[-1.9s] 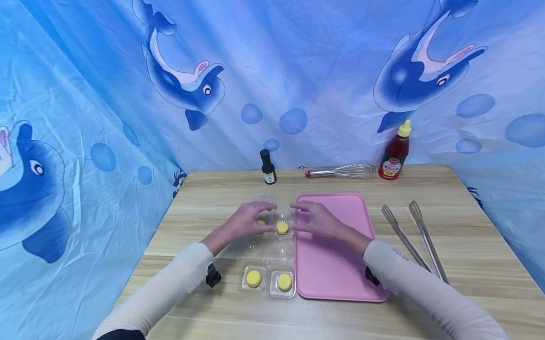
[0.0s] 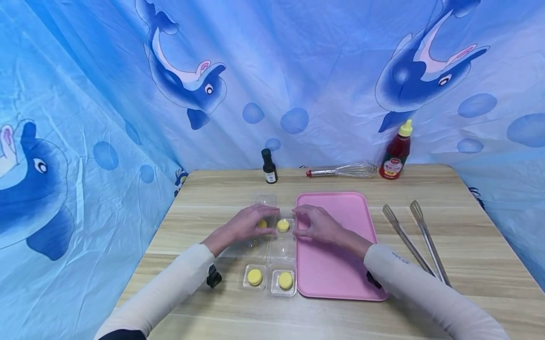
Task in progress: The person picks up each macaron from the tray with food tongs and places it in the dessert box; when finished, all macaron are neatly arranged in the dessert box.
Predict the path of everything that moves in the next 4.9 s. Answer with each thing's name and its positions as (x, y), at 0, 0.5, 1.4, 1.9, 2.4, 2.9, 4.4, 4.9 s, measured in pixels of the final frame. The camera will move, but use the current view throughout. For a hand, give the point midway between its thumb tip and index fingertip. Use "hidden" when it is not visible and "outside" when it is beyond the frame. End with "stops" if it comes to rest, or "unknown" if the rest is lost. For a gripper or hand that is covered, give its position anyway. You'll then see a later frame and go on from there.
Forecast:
left hand: (273, 224) (273, 224) (273, 224) (273, 225) (260, 209) (247, 197) (253, 199) (253, 204)
right hand: (288, 223) (289, 223) (288, 224) (288, 225) (285, 212) (271, 200) (269, 196) (268, 206)

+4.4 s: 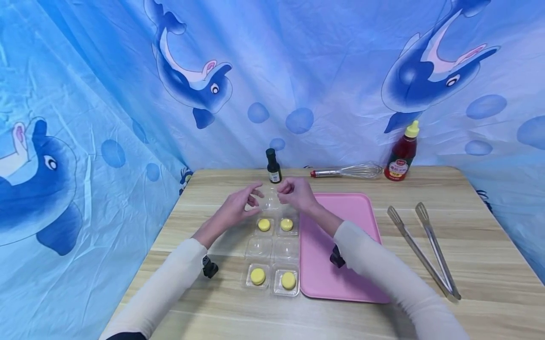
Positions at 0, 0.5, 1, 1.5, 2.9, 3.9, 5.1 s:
clear plastic dessert box lid: (269, 196) (268, 204) (264, 207) (264, 216) (265, 223) stops
left hand: (257, 198) (257, 203) (251, 207) (252, 216) (251, 221) (253, 222) (269, 247)
right hand: (273, 196) (272, 206) (262, 209) (263, 216) (264, 223) (264, 223) (295, 245)

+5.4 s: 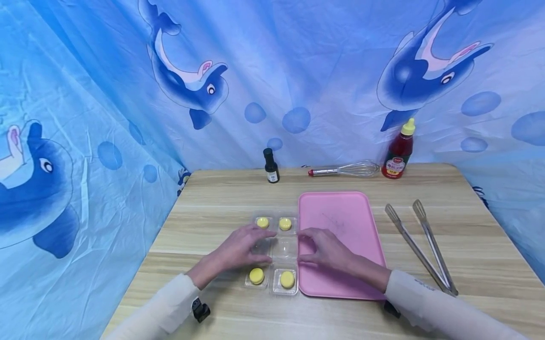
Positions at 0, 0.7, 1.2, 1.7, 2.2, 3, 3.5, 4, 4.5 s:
clear plastic dessert box lid: (285, 248) (285, 248) (285, 246) (286, 243) (284, 244) (288, 244) (287, 247) (286, 265) (286, 277)
left hand: (269, 250) (270, 249) (269, 247) (272, 244) (272, 245) (274, 241) (275, 248) (274, 266) (273, 280)
right hand: (292, 249) (292, 249) (292, 247) (291, 244) (292, 240) (299, 248) (290, 251) (288, 267) (287, 282)

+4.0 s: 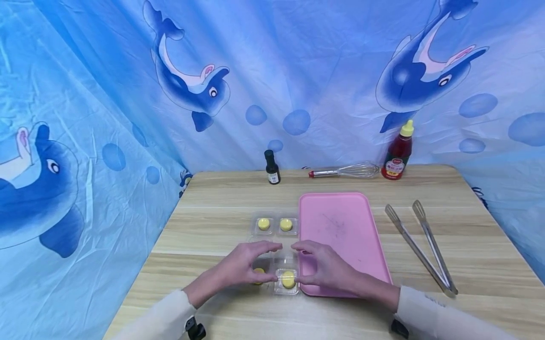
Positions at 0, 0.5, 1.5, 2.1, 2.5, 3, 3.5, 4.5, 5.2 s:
clear plastic dessert box lid: (287, 264) (287, 277) stops
clear plastic dessert box lid: (259, 246) (259, 246) (259, 246) (259, 246) (259, 246) (258, 246) (255, 247) (268, 238) (268, 240)
left hand: (275, 265) (274, 279) (276, 282) (264, 255) (241, 240) (242, 245) (240, 245) (256, 238) (252, 240)
right hand: (289, 266) (288, 281) (286, 284) (279, 261) (267, 248) (263, 249) (260, 246) (273, 235) (272, 247)

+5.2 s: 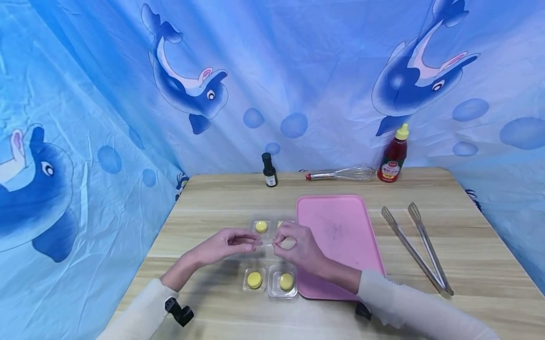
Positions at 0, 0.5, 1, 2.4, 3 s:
clear plastic dessert box lid: (267, 243) (263, 242) (261, 243) (254, 278) (254, 277)
left hand: (250, 243) (247, 244) (246, 244) (241, 281) (241, 280)
right hand: (271, 250) (266, 247) (259, 242) (253, 282) (258, 282)

